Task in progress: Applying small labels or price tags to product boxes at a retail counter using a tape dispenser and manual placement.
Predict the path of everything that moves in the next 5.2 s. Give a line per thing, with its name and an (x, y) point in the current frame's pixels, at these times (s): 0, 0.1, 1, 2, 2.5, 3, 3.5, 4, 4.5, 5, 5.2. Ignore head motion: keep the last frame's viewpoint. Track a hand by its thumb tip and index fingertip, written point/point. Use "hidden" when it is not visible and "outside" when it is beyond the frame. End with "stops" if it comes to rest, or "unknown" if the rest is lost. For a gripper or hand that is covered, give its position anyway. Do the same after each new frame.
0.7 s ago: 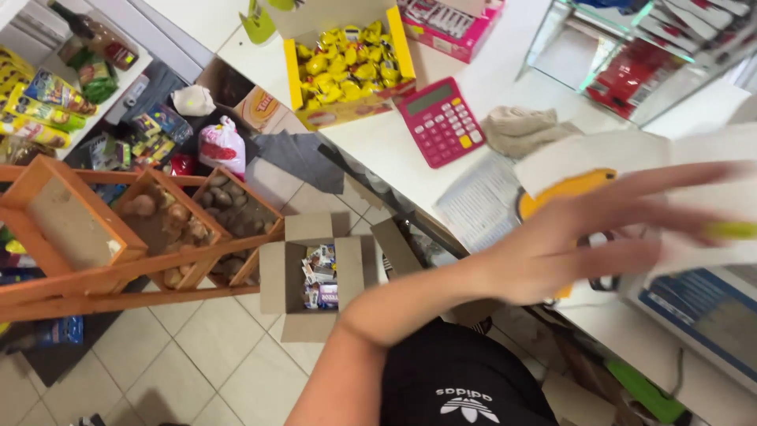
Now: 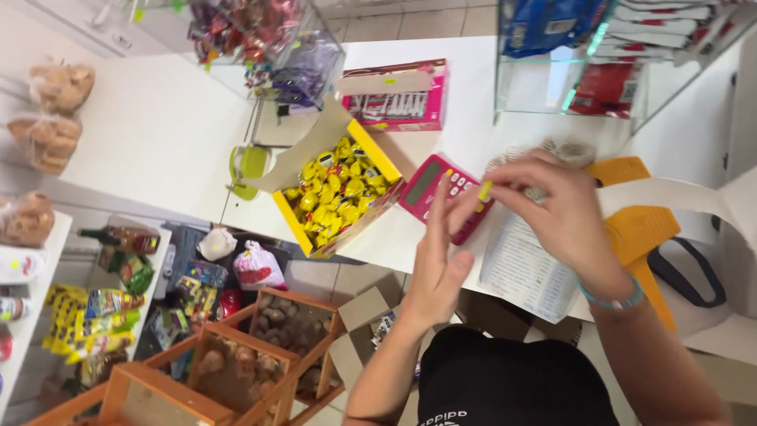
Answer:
small crumpled white tissue: hidden hidden hidden (527, 170) (536, 198) (545, 227) (521, 280) hidden hidden hidden hidden
left hand: (468, 255)/(446, 175) (473, 236)/(442, 166) (487, 174)/(460, 128) (488, 191)/(468, 145) (489, 228)/(471, 157) (449, 235)/(514, 192) (530, 264)/(535, 265) (569, 330)/(576, 332) outside outside outside
right hand: (488, 190)/(488, 176) (481, 176)/(484, 164) (506, 154)/(505, 151) (502, 162)/(502, 154) (515, 191)/(519, 190) (550, 217)/(555, 219) (533, 269)/(525, 268) (560, 330)/(556, 327) outside/(670, 406) outside outside

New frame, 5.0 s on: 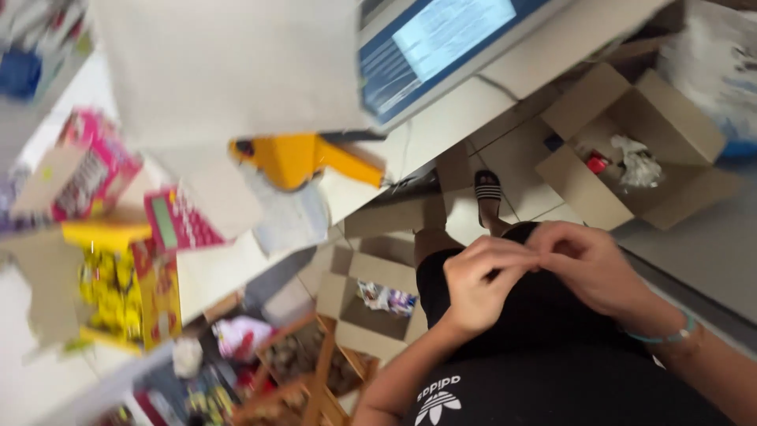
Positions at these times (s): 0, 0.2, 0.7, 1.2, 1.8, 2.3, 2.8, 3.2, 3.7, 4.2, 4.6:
yellow price label gun: (296, 160) (296, 160) (296, 160) (296, 160) (296, 160) (302, 183) (395, 382) (463, 381) (476, 358) (334, 282) (299, 197)
left hand: (530, 254)/(536, 262) (522, 261)/(526, 242) (464, 271)/(466, 260) (406, 210)/(401, 212) (393, 217)/(390, 211) (349, 275)/(352, 273) (307, 355)/(363, 324) (362, 373)/(425, 340) outside (230, 387)/(158, 402) (92, 356)/(86, 294)
right hand: (534, 258)/(540, 263) (522, 262)/(520, 258) (459, 276)/(468, 275) (486, 218)/(501, 216) (368, 205)/(351, 166) (377, 227)/(344, 162) (518, 332)/(457, 306) (477, 314)/(465, 294) (488, 327)/(468, 293) (374, 296)/(353, 263) (350, 216)/(340, 183)

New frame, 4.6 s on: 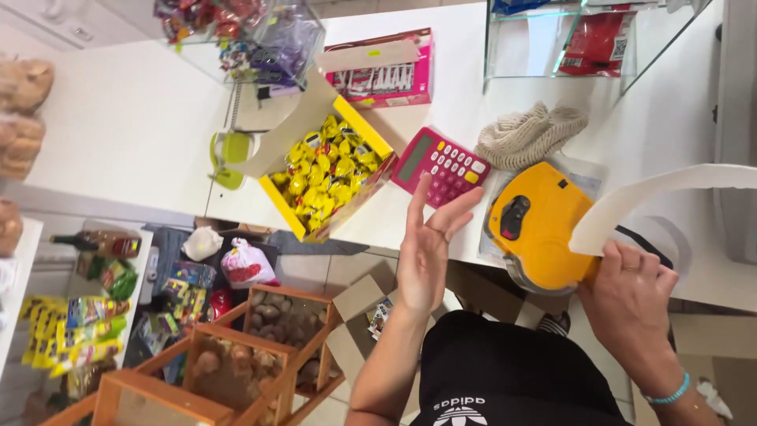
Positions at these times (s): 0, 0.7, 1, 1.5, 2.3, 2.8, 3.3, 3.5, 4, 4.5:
yellow price label gun: (544, 227) (526, 286) (555, 230) stops
neon yellow price sticker: hidden hidden (479, 216) (506, 202) (497, 28) hidden hidden hidden hidden hidden
left hand: (411, 227)/(427, 174) (468, 247)/(453, 189) (401, 216)/(458, 175) (444, 219)/(463, 162) (486, 44)/(479, 39) (493, 40)/(485, 36) (488, 38)/(484, 34) (489, 38)/(485, 41) (474, 76)/(473, 71) (290, 277)/(291, 271)
right hand: (575, 278)/(608, 250) (578, 277)/(581, 260) (601, 283)/(618, 236) (526, 197)/(509, 190) (513, 23)/(505, 28) (503, 23)/(496, 11) (490, 28)/(494, 21) (485, 32)/(504, 37) (482, 52)/(507, 58) (413, 174)/(415, 187)

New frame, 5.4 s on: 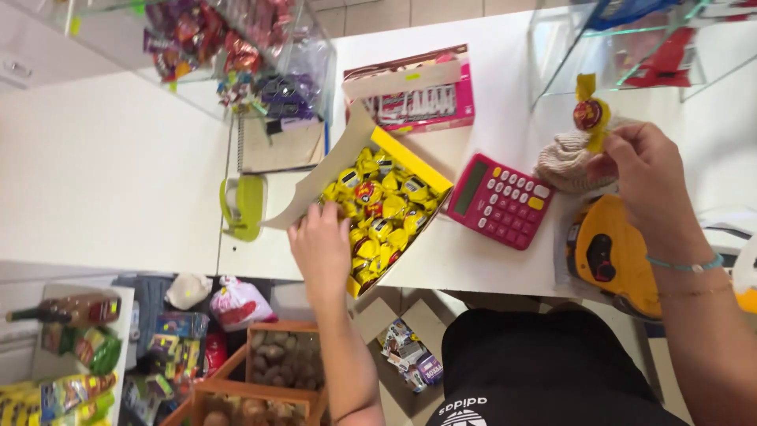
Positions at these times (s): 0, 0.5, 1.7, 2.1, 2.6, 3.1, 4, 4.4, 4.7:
yellow wrapped bonbon: (589, 114) (600, 47) (600, 47) (600, 47) hidden hidden hidden hidden hidden
handful of yellow bonbons: hidden hidden (353, 191) (502, 217) (583, 61) (583, 61) hidden hidden hidden
handful of yellow bonbons: hidden hidden hidden hidden hidden (355, 186) (555, 190) (564, 59) (578, 63)
yellow wrapped bonbon: hidden hidden hidden hidden hidden hidden (484, 177) (510, 201) (561, 196)
left hand: (348, 220)/(340, 213) (342, 224)/(324, 213) (353, 198)/(356, 182) (505, 253)/(517, 218) (394, 222)/(371, 174) (366, 201)/(364, 193) (504, 192)/(500, 182) (527, 211)/(523, 208) (575, 205)/(572, 198)
right hand: (611, 137)/(609, 143) (530, 182)/(514, 179) (536, 165)/(533, 151) (508, 212)/(477, 202) (557, 124)/(564, 83) (490, 208)/(479, 200) (538, 202)/(556, 147) (571, 72)/(573, 34) (543, 78)/(546, 49)

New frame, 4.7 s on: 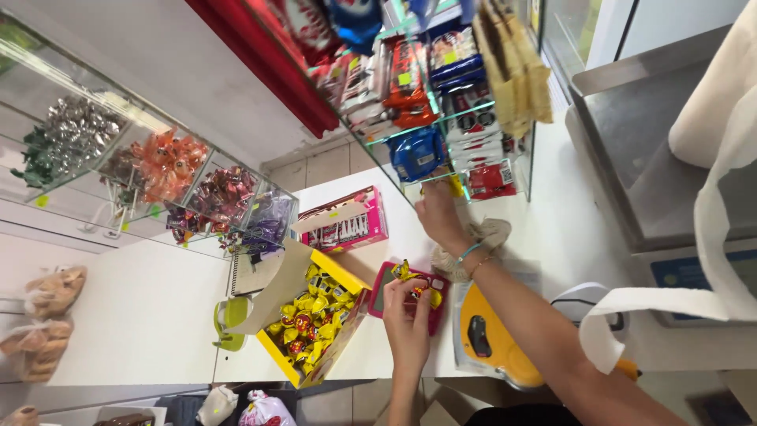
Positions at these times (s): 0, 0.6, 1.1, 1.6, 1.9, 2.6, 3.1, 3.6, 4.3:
yellow wrapped bonbon: (415, 285) (431, 250) hidden hidden hidden hidden hidden hidden hidden
handful of yellow bonbons: hidden hidden hidden hidden (296, 305) (431, 185) (417, 202) stops
handful of yellow bonbons: hidden hidden hidden hidden hidden hidden hidden (338, 287) (365, 307)
left hand: (425, 291)/(426, 285) (441, 262)/(423, 241) (348, 323)/(338, 305) (331, 310)/(316, 280) (302, 307)/(299, 299) (379, 309)/(377, 297) (346, 316)/(324, 280) (357, 292)/(336, 271) (370, 317)/(361, 290)
right hand: (422, 198)/(416, 180) (430, 255)/(425, 243) (438, 222)/(426, 186) (395, 278)/(389, 282) (381, 301)/(365, 297) (423, 193)/(432, 198) (426, 230)/(418, 228) (404, 263)/(398, 267) (374, 312)/(363, 284)

